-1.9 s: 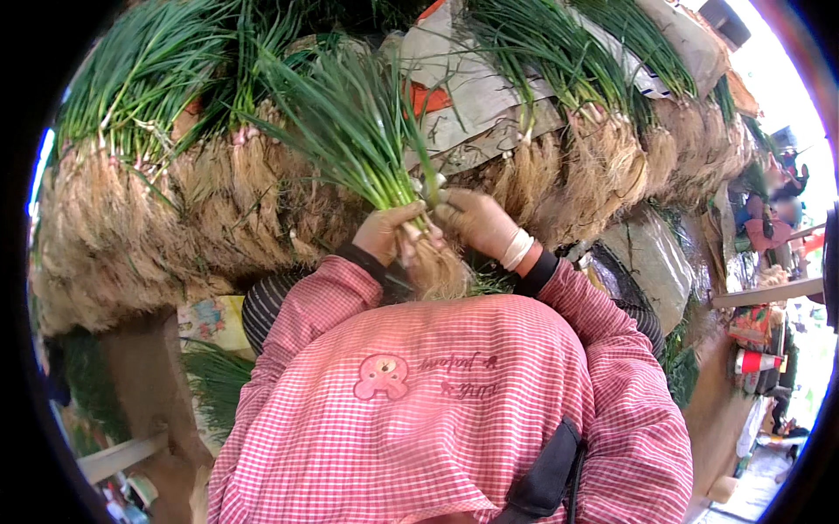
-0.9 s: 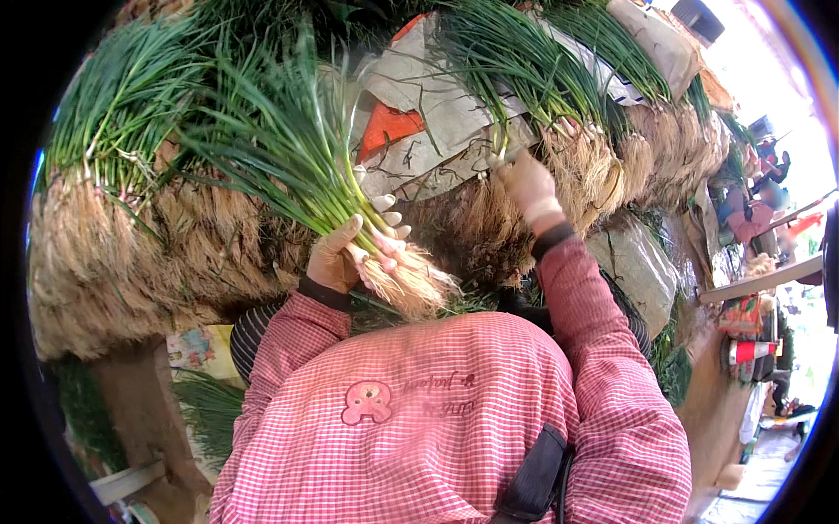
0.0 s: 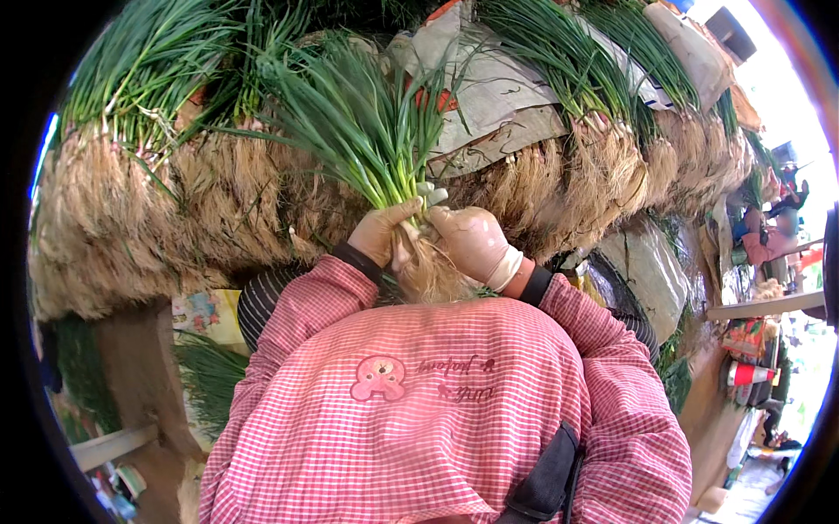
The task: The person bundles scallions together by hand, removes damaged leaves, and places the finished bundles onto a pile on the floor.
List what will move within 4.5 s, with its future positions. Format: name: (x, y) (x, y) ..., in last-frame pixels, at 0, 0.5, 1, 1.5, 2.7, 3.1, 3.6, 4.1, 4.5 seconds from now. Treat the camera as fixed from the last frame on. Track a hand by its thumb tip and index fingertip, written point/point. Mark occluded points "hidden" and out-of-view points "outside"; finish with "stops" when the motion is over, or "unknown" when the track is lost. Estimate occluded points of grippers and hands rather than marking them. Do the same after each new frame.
bunch of scallions: (383, 170) (379, 173) (386, 180) (393, 182) (400, 179) (370, 174) (357, 168) (372, 167) (355, 162)
pair of scallions: (425, 157) (433, 155) (443, 167) (462, 149) hidden hidden hidden hidden hidden
left hand: (411, 195)/(428, 191) (409, 211)/(425, 213) (415, 210)/(433, 211) (424, 225)/(437, 231) (429, 222)/(434, 230) (386, 203)/(399, 191) (385, 191)/(396, 183) (405, 199)/(417, 200) (381, 183)/(395, 176)
right hand: (431, 225)/(443, 218) (422, 193)/(427, 183) (456, 222)/(464, 215) (424, 181)/(439, 179) (443, 139)/(438, 145) (525, 209)/(522, 201) (503, 206)/(483, 212) (468, 237)/(467, 215) (529, 223)/(525, 210)

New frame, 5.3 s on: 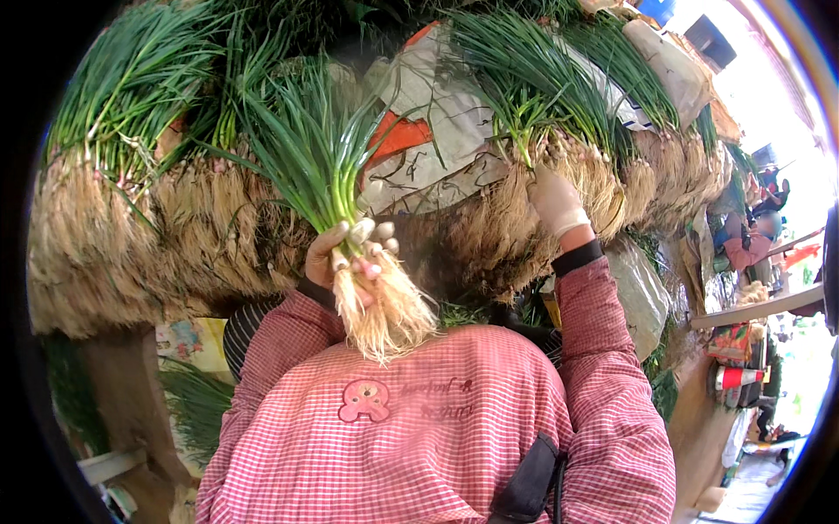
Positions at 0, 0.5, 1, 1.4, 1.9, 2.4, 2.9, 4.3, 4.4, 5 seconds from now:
bunch of scallions: (328, 203) (351, 207) (354, 212) (353, 209) (363, 208) (360, 217) (369, 209) (382, 216) stops
single scallion: (523, 141) (397, 192) (405, 200) (405, 199) (413, 195) (419, 217) (427, 205) (448, 203) stops
left hand: (340, 223)/(353, 231) (392, 238)/(421, 233) (391, 238)/(413, 236) (381, 238)/(404, 235) (394, 240)/(416, 245) (388, 249)/(405, 240) (393, 242)/(417, 233) (410, 257)/(424, 263) (410, 260)/(422, 269) (406, 261)/(416, 271)
right hand: (524, 180)/(532, 176) (469, 210)/(478, 206) (421, 253)/(432, 228) (446, 226)/(449, 216) (413, 214)/(408, 220) (448, 277)/(450, 278) (457, 234)/(455, 232) (429, 231)/(440, 225) (433, 235)/(442, 230) (424, 239)/(434, 237)

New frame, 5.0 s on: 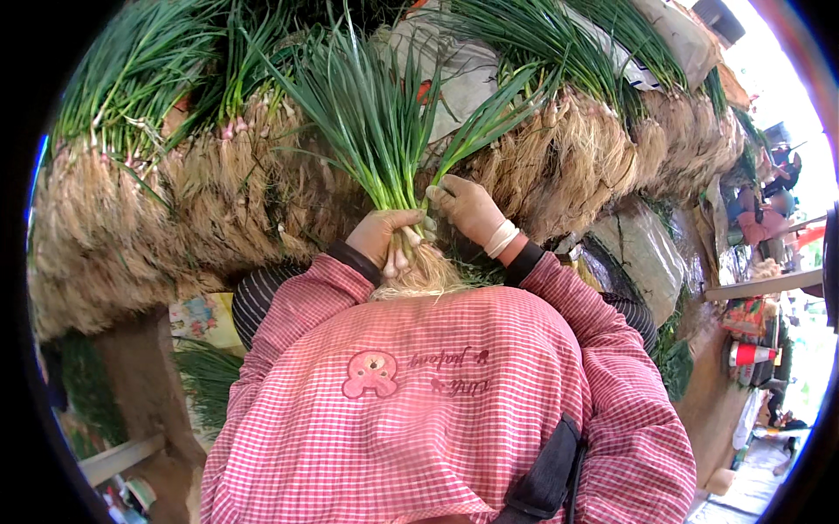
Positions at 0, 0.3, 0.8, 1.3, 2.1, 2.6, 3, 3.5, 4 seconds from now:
bunch of scallions: (388, 173) (379, 166) (366, 170) (373, 165) (259, 171) (343, 170) (343, 160) (346, 172) (372, 176)
single scallion: hidden hidden hidden hidden (511, 84) (422, 147) hidden hidden hidden
single scallion: hidden hidden hidden hidden hidden (457, 129) (457, 129) (419, 149) (437, 154)
left hand: (415, 215)/(426, 225) (409, 208)/(419, 216) (394, 203)/(416, 208) (402, 204)/(427, 207) (262, 217)/(302, 143) (381, 199)/(402, 199) (368, 188)/(392, 170) (382, 201)/(402, 192) (415, 223)/(427, 227)
right hand: (432, 192)/(442, 191) (474, 164)/(471, 164) (445, 189)/(441, 183) (420, 199)/(413, 187) (511, 102)/(524, 101) (419, 216)/(421, 201) (488, 283)/(492, 278) (430, 199)/(435, 195) (425, 184)/(434, 185)

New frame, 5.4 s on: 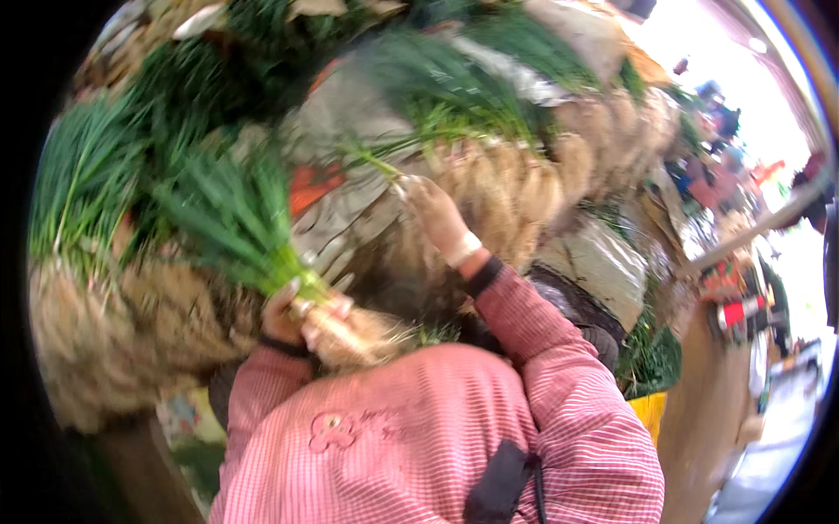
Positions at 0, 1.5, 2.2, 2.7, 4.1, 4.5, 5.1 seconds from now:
bunch of scallions: (275, 262) (282, 270) (290, 268) (312, 266) (297, 266) (294, 263) (282, 277)
single scallion: (383, 166) (330, 236) hidden hidden hidden hidden hidden
single scallion: hidden hidden hidden hidden (419, 224) (419, 224) (381, 214)
left hand: (286, 281)/(324, 272) (310, 290)/(332, 299) (323, 294)/(338, 289) (346, 303)/(358, 306) (333, 290)/(353, 284) (329, 288)/(346, 284) (316, 301)/(333, 274)
right hand: (410, 185)/(404, 188) (344, 238)/(339, 240) (346, 278)/(346, 271) (361, 226)/(369, 215) (358, 249)/(351, 255) (382, 313)/(378, 309) (403, 281)/(411, 276)

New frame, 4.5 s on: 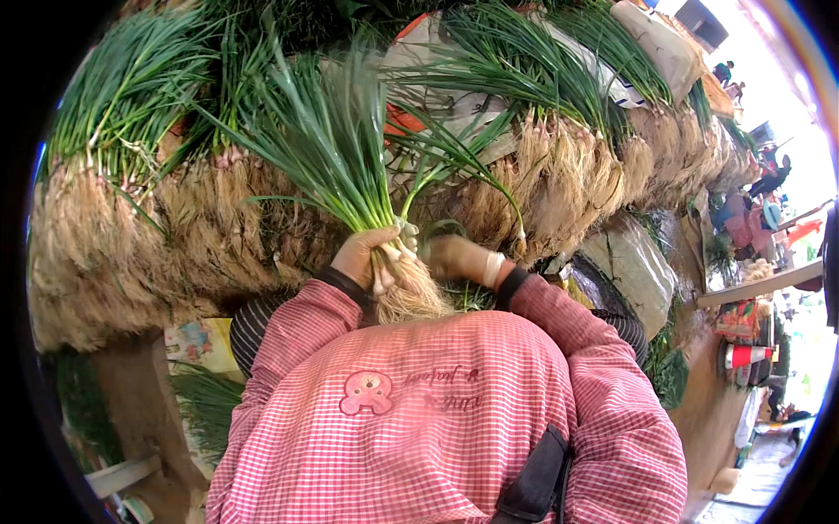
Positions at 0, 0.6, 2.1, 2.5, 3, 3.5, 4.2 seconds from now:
bunch of scallions: (361, 196) (354, 205) (311, 195) (344, 202) (359, 204) (350, 199) (325, 205)
single scallion: (496, 183) (459, 164) hidden hidden hidden hidden hidden
single scallion: hidden hidden (468, 121) (395, 179) (408, 165) (402, 176) hidden
left hand: (394, 228)/(410, 227) (387, 234)/(406, 212) (342, 218)/(358, 191) (375, 229)/(392, 217) (389, 241)/(406, 242) (374, 225)/(400, 210) (348, 220)/(365, 199)
right hand: (433, 266)/(428, 261) (466, 235)/(471, 232) (471, 120)/(465, 122) (411, 184)/(418, 181) (400, 195)/(419, 180) (458, 237)/(457, 236) (435, 181)/(444, 176)

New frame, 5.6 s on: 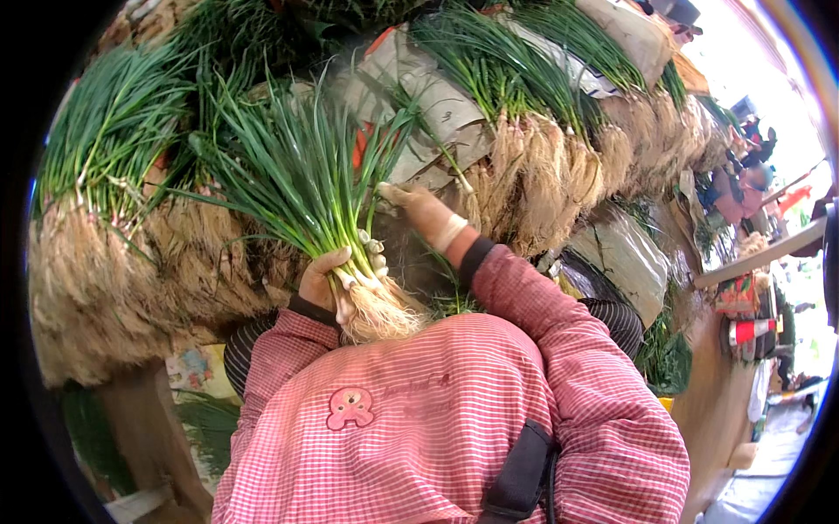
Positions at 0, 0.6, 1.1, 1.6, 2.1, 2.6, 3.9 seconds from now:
bunch of scallions: (324, 229) (330, 224) (284, 221) (315, 223) (283, 217) (245, 215) (378, 202)
left hand: (345, 251)/(362, 237) (337, 252)/(357, 237) (291, 249)/(312, 210) (340, 239)/(360, 217) (274, 218)/(295, 205) (198, 210)/(268, 186) (373, 213)/(442, 211)
right hand: (381, 186)/(378, 196) (367, 223)/(355, 226) (457, 195)/(473, 189) (399, 275)/(393, 258) (449, 242)/(429, 244) (442, 235)/(429, 214) (415, 161)/(408, 163)

